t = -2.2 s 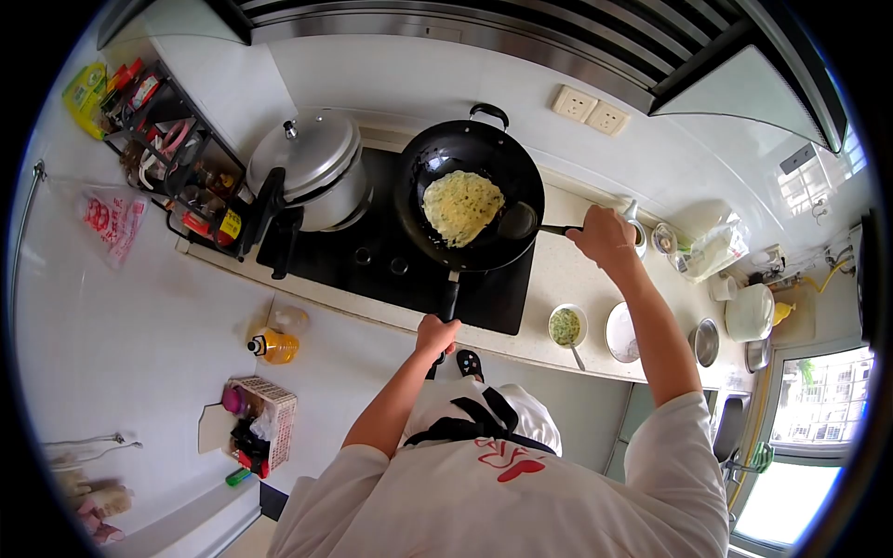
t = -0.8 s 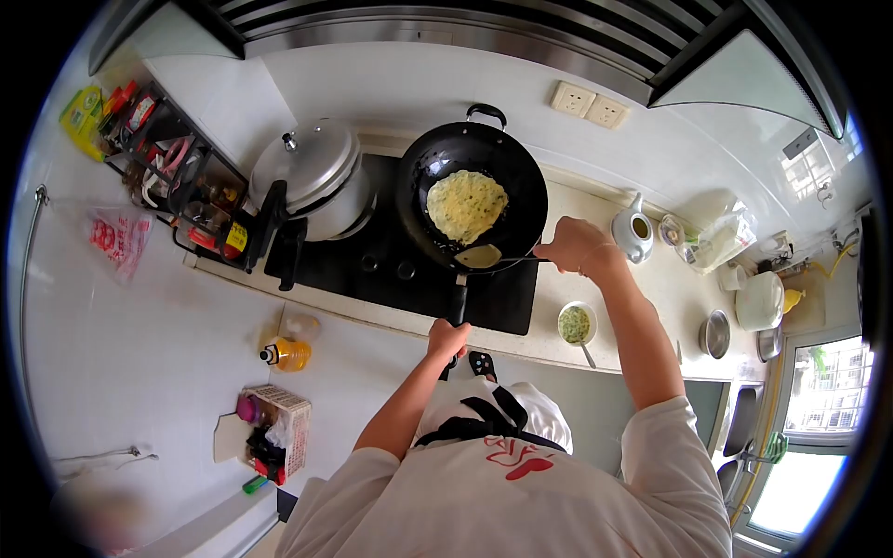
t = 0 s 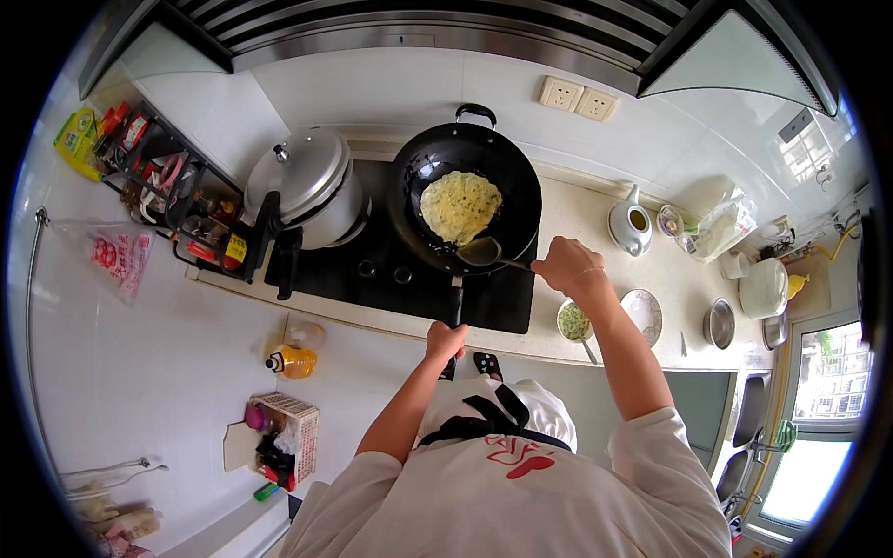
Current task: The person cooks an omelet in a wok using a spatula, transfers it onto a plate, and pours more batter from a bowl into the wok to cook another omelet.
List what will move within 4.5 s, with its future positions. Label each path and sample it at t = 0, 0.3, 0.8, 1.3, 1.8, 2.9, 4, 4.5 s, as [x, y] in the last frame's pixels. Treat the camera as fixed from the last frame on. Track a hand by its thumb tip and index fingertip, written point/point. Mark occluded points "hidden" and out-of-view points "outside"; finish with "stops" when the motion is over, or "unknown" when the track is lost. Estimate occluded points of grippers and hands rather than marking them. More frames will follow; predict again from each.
metal spatula with black handle: [508, 261] [508, 261] [514, 229] [499, 234] [512, 197] [527, 219] [506, 228] [525, 233]
omelet with green onion: [459, 205] [459, 205] [456, 204] [457, 202] [472, 159] [452, 215] [447, 208] [453, 207]
right hand: [535, 264]/[557, 273] [549, 263]/[557, 271] [548, 244]/[565, 255] [520, 259]/[532, 273] [535, 238]/[546, 247] [568, 259]/[576, 259] [538, 241]/[558, 255] [562, 247]/[574, 265]

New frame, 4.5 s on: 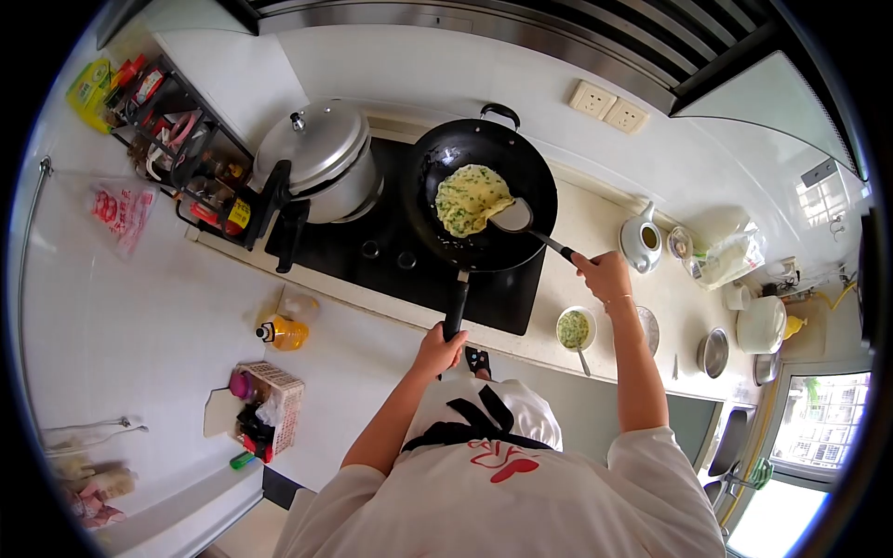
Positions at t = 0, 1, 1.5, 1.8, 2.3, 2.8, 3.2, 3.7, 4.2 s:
metal spatula with black handle: [539, 236] [532, 230] [540, 238] [555, 246] [523, 235] [537, 256] [521, 262] [561, 261] [528, 283]
left hand: [466, 332]/[457, 338] [466, 332]/[457, 340] [467, 332]/[458, 339] [468, 332]/[459, 339] [469, 332]/[458, 338] [467, 331]/[459, 339] [469, 332]/[461, 339] [481, 336]/[479, 335] [479, 339]/[475, 340]
right hand: [574, 256]/[584, 275] [584, 269]/[586, 254] [602, 287]/[581, 260] [621, 296]/[598, 266] [579, 286]/[559, 255] [597, 316]/[583, 287] [576, 318]/[563, 289] [591, 338]/[598, 329] [557, 348]/[548, 356]

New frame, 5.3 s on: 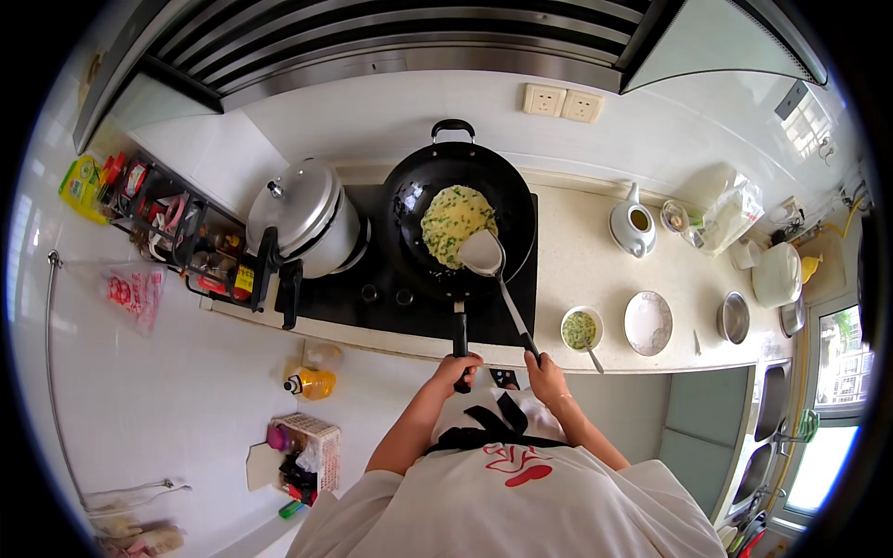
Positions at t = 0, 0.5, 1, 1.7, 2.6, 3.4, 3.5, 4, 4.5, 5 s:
metal spatula with black handle: [507, 293] [506, 292] [505, 293] [505, 292] [506, 293] [505, 294] [505, 294] [505, 291] [534, 224] [525, 220]
right hand: [528, 352]/[533, 368] [525, 351]/[527, 370] [525, 351]/[528, 370] [526, 349]/[529, 369] [527, 350]/[534, 366] [527, 353]/[537, 366] [526, 353]/[537, 366] [527, 347]/[537, 367] [566, 225]/[588, 219] [560, 210]/[581, 207]

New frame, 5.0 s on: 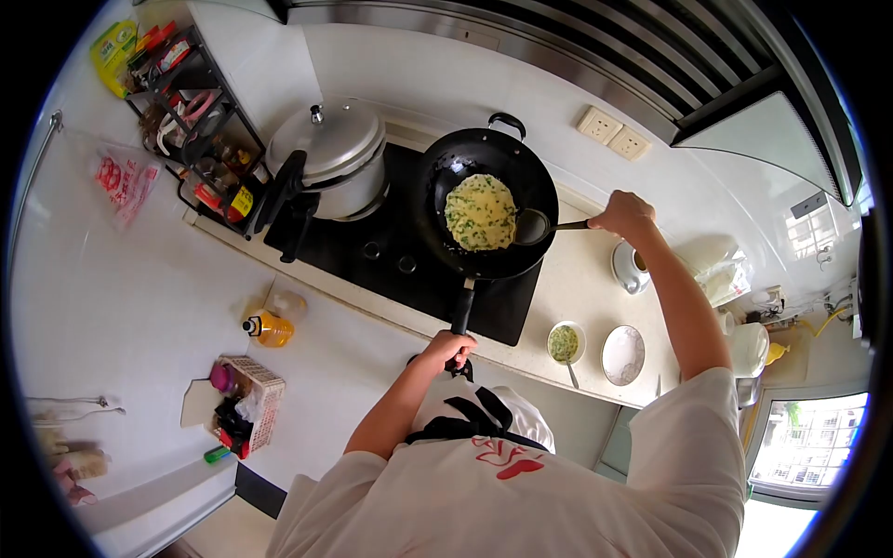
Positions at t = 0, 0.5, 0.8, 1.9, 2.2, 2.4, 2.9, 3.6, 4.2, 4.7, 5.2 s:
metal spatula with black handle: [561, 226] [560, 242] [555, 242] [496, 256] [506, 238] [531, 216] [513, 266] [569, 233] [526, 229] [550, 201] [541, 244]
omelet with green onion: [480, 212] [480, 212] [480, 212] [481, 209] [489, 198] [516, 167] [471, 222] [472, 224] [467, 216] [473, 209] [473, 209]
left hand: [474, 344]/[469, 347] [470, 342]/[467, 345] [469, 343]/[466, 345] [471, 346]/[470, 346] [470, 345]/[468, 345] [470, 344]/[464, 347] [431, 366]/[421, 386] [469, 330]/[464, 345] stops
right hand: [596, 227]/[614, 231] [597, 244]/[615, 252] [589, 238]/[610, 246] [500, 277]/[503, 305] [507, 263]/[505, 292] [530, 261]/[531, 287] [539, 329]/[550, 317] [602, 241]/[619, 251] [566, 242]/[575, 259] [582, 224]/[596, 239] [578, 255]/[593, 273]

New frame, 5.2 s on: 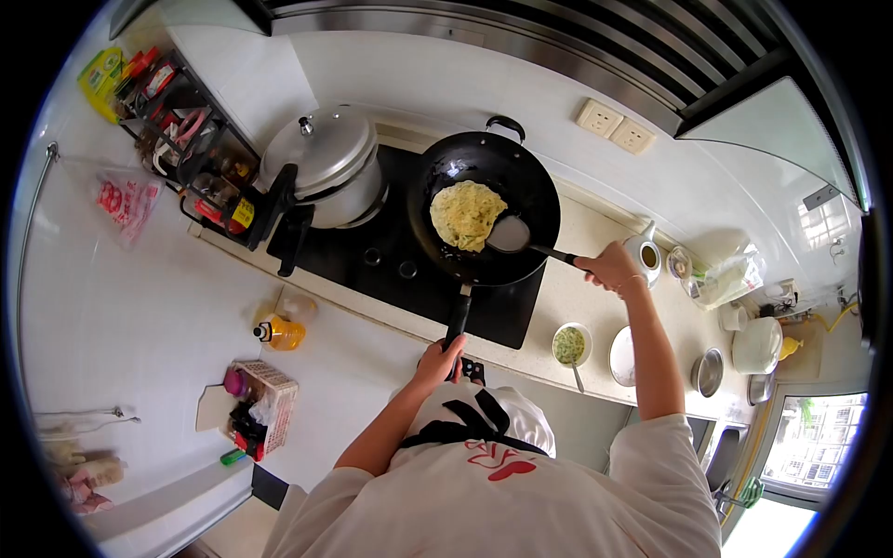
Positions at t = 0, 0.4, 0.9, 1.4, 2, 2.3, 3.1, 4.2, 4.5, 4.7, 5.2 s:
metal spatula with black handle: [539, 248] [532, 240] [550, 235] [523, 254] [535, 252] [540, 249] [540, 251] [529, 249] [525, 263] [527, 270] [544, 262]
right hand: [577, 259]/[593, 278] [564, 268]/[571, 285] [574, 271]/[584, 290] [551, 281]/[555, 302] [550, 286]/[547, 304] [557, 288]/[551, 307] [555, 291]/[561, 313] [550, 296]/[558, 314] [547, 307]/[556, 326] [552, 311]/[563, 328] [569, 298]/[580, 314]

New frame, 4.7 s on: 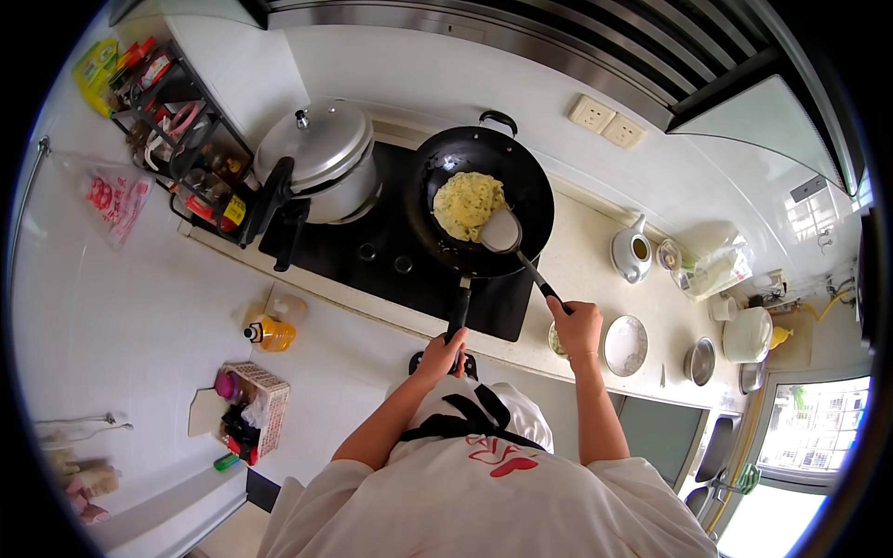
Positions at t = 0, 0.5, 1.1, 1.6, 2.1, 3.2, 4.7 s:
metal spatula with black handle: [526, 261] [542, 252] [543, 254] [540, 256] [540, 244] [501, 241] [495, 240]
right hand: [551, 300]/[563, 317] [568, 287]/[579, 303] [567, 292]/[578, 307] [565, 289]/[571, 308] [564, 278]/[566, 297] [526, 272]/[525, 294] [519, 269]/[519, 290]

